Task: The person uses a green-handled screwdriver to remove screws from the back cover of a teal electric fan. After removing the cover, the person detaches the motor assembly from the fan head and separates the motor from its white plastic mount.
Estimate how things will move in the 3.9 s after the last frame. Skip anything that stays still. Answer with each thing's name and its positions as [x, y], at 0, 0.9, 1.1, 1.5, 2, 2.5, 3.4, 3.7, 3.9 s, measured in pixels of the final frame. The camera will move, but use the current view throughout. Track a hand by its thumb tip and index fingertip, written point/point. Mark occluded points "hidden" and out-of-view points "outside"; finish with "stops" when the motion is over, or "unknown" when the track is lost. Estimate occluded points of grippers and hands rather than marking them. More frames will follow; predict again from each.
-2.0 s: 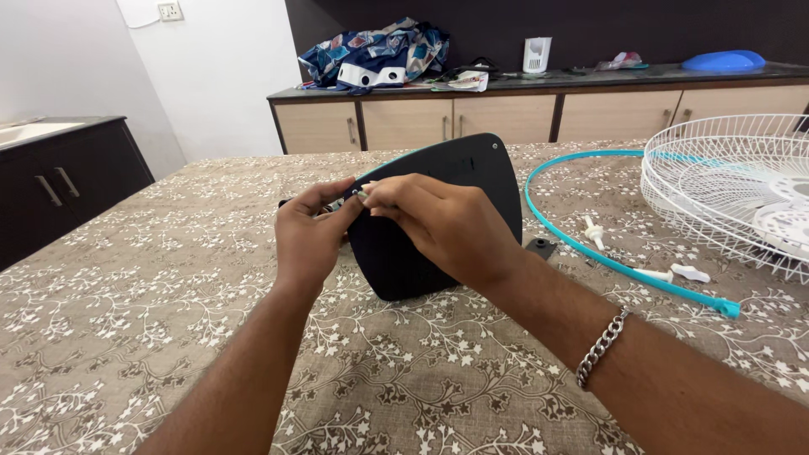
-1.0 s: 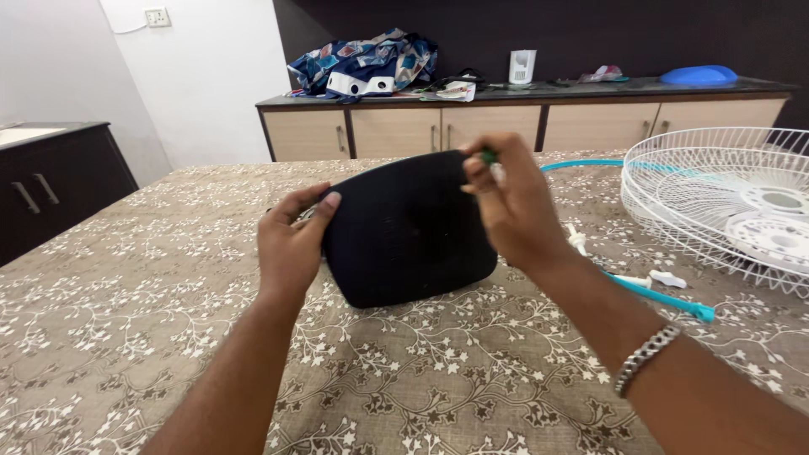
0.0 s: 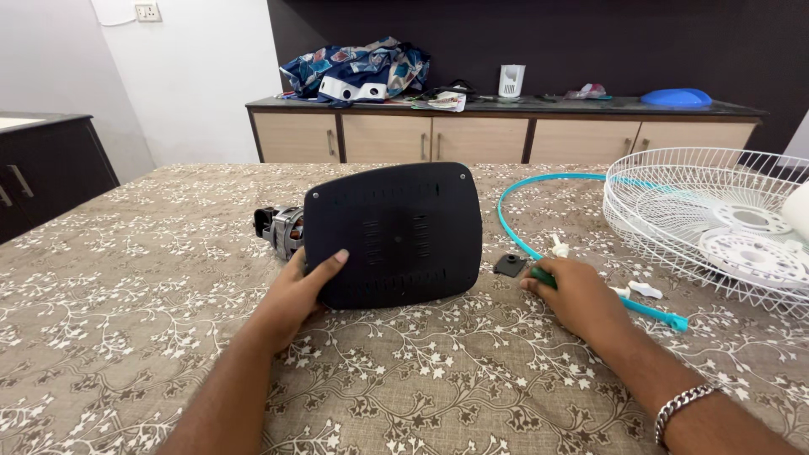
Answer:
teal fan base with black cover: [394, 236] [381, 231] [384, 230] [387, 224] [370, 207] [380, 210] [394, 219] [392, 219] [385, 211]
green-handled screwdriver: [540, 274] [510, 275] [495, 292] [504, 281] [513, 270] [513, 255] [502, 259] stops
left hand: [342, 255]/[328, 248] [331, 244]/[314, 244] [331, 242]/[316, 243] [319, 225]/[314, 236] [297, 222]/[296, 227] [310, 224]/[316, 231] [329, 231]/[321, 235] [325, 230]/[321, 239] [315, 225]/[319, 236]
right hand: [519, 283]/[531, 281] [491, 284]/[490, 277] [477, 301]/[472, 293] [487, 289]/[481, 286] [488, 268]/[480, 265] [493, 256]/[486, 254] [480, 265]/[477, 266] [476, 261]/[486, 269] [473, 252]/[484, 270]

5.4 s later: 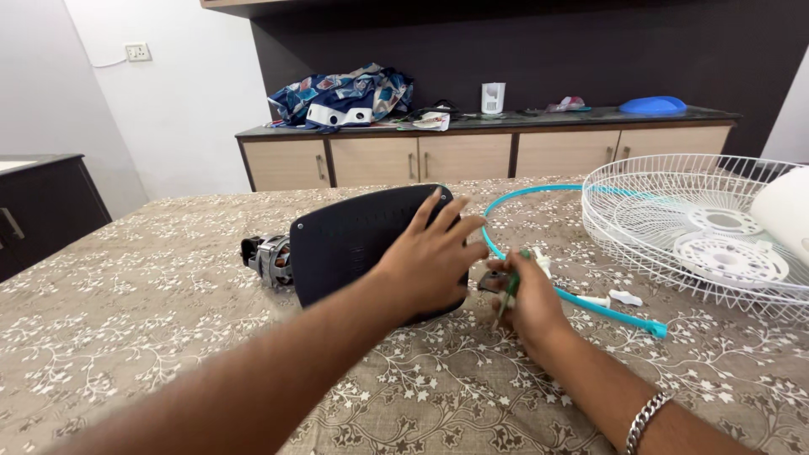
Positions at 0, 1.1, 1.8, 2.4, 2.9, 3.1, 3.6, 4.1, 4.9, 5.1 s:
teal fan base with black cover: [369, 248] [345, 251] [350, 229] [355, 230] stops
green-handled screwdriver: [511, 288] [480, 252] [498, 260] [482, 273] [465, 262] [465, 257] [461, 265] [442, 275] stops
left hand: [466, 292]/[481, 249] [416, 268]/[433, 271] [414, 266]/[404, 258] [423, 272]/[407, 262] [425, 270]/[410, 261] [428, 274]/[411, 264] [424, 273]/[411, 264] [424, 273]/[415, 264] stops
right hand: [516, 254]/[497, 269] [439, 253]/[466, 262] [490, 255]/[486, 254] [460, 277]/[468, 273] [446, 277]/[464, 236] [459, 267]/[458, 219] [458, 275]/[449, 240] [455, 287]/[440, 255] [449, 284]/[433, 255] [456, 282]/[439, 255]

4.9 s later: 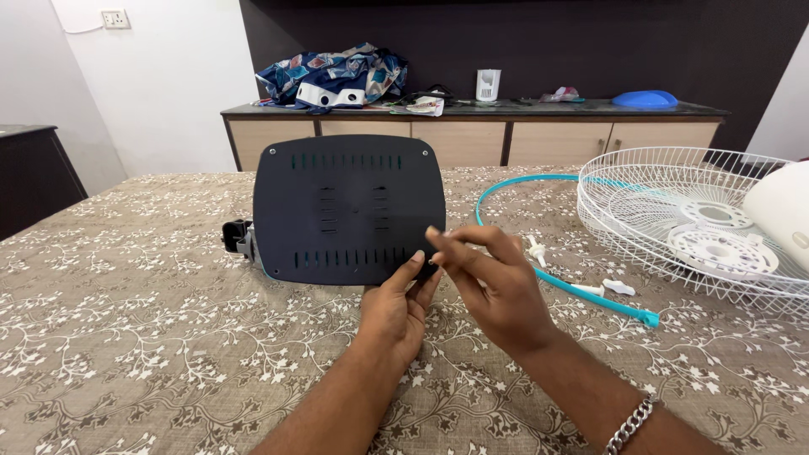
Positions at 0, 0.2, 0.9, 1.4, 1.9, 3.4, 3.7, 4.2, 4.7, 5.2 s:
green-handled screwdriver: [440, 257] [436, 257] [437, 253] [446, 248] [445, 249] [463, 248] [442, 256] [450, 248] [449, 252] [462, 243]
right hand: [443, 265]/[428, 235] [451, 263]/[434, 234] [455, 260]/[432, 230] [459, 253]/[443, 221] [457, 255]/[443, 222] [453, 256]/[451, 214] [442, 265]/[431, 233] [459, 249]/[453, 210] [440, 262]/[439, 241] [462, 251]/[461, 212]

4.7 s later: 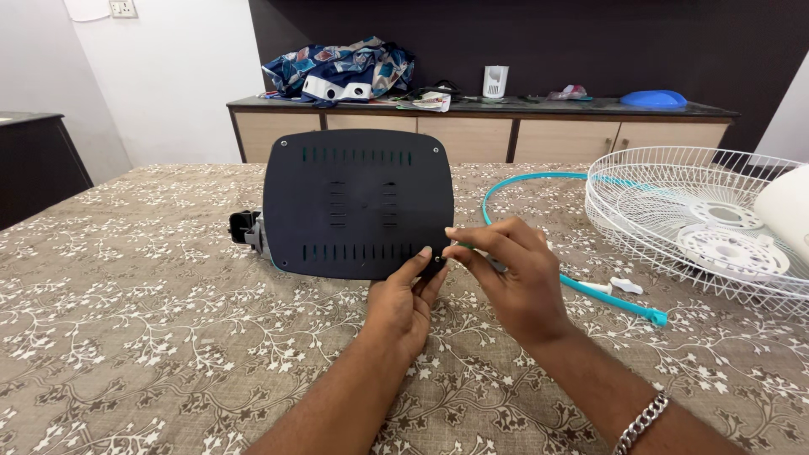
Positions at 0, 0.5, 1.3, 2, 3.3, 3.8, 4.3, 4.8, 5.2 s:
right hand: [453, 257]/[453, 235] [475, 247]/[475, 207] [468, 257]/[447, 226] [463, 258]/[455, 232] [467, 261]/[451, 228] [464, 263]/[453, 228] [462, 253]/[454, 228] [462, 263]/[460, 221] [466, 259]/[461, 217]

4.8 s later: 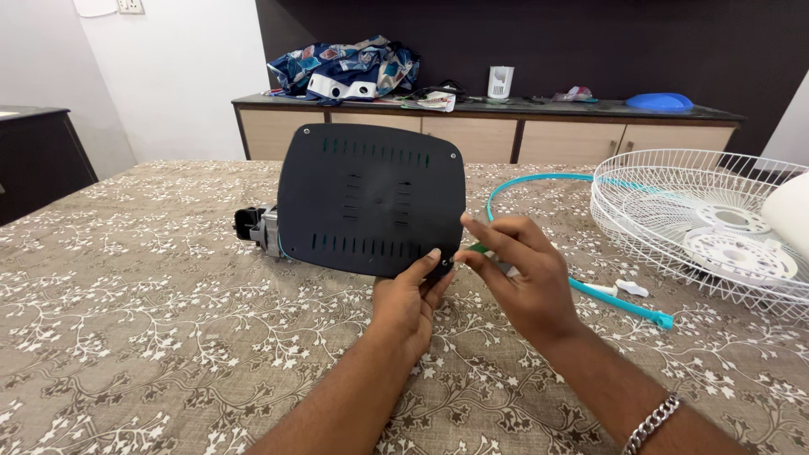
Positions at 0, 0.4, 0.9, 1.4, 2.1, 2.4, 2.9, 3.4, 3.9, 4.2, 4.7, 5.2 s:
teal fan base with black cover: [372, 201] [370, 201] [375, 201] [376, 202] [378, 211] [380, 216] [391, 231] [391, 229] [391, 229] [391, 229] [392, 238] [165, 302]
green-handled screwdriver: [477, 249] [477, 248] [451, 250] [441, 258] [545, 245] [528, 241] [518, 257] [493, 242] [498, 245] [597, 281] [602, 334] [602, 334]
small silver screw: [445, 263] [444, 263] [444, 264] [444, 265] [466, 271] [466, 271] [466, 271] [466, 271] [466, 271] [466, 271] [466, 271] hidden
left hand: [436, 253]/[424, 245] [435, 253]/[425, 245] [437, 254]/[421, 245] [438, 256]/[424, 246] [424, 244]/[420, 248] [418, 245]/[427, 259] [445, 256]/[474, 284] [471, 269]/[456, 245] [422, 239]/[419, 233] [329, 203]/[282, 178] [322, 230]/[310, 217] [39, 204]/[111, 215]
right hand: [464, 261]/[463, 219] [469, 257]/[464, 214] [459, 263]/[457, 217] [471, 266]/[461, 224] [562, 210]/[555, 215] [514, 231]/[513, 248] [506, 245]/[493, 236] [507, 234]/[499, 234] [496, 267]/[518, 264] [568, 302]/[575, 300] [516, 310]/[544, 295] [453, 308]/[471, 300]

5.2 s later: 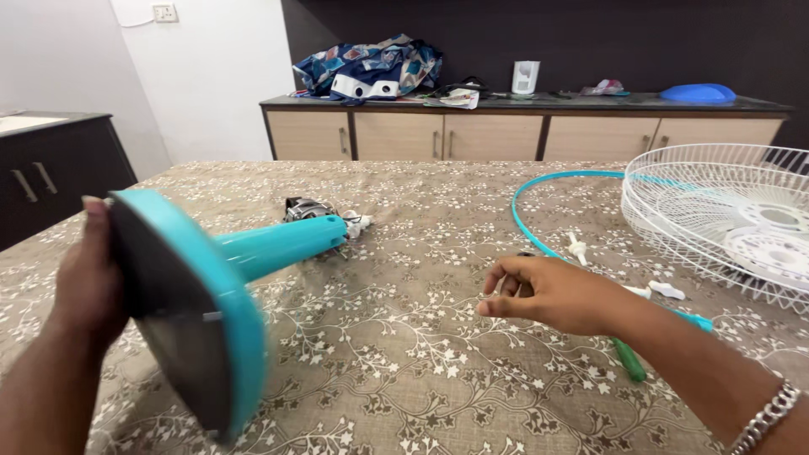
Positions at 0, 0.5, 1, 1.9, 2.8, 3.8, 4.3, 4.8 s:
teal fan base with black cover: [202, 297] [171, 246] stops
fan motor with white mount: [316, 216] [316, 216] [316, 216] [330, 224] [411, 220] [455, 195] [465, 257] [469, 257]
left hand: [92, 204]/[153, 215] [95, 141]/[75, 144] [311, 105]/[289, 105] [345, 222]/[310, 206] [393, 237]/[400, 175] [416, 211]/[434, 131] [439, 270]/[464, 207] [455, 256]/[449, 213]
right hand: [476, 310]/[493, 303] [424, 274]/[439, 274] [427, 296]/[444, 298] [450, 307]/[460, 311] [471, 271]/[495, 252] [465, 263]/[438, 269] [498, 264]/[478, 288] [495, 260]/[518, 253]

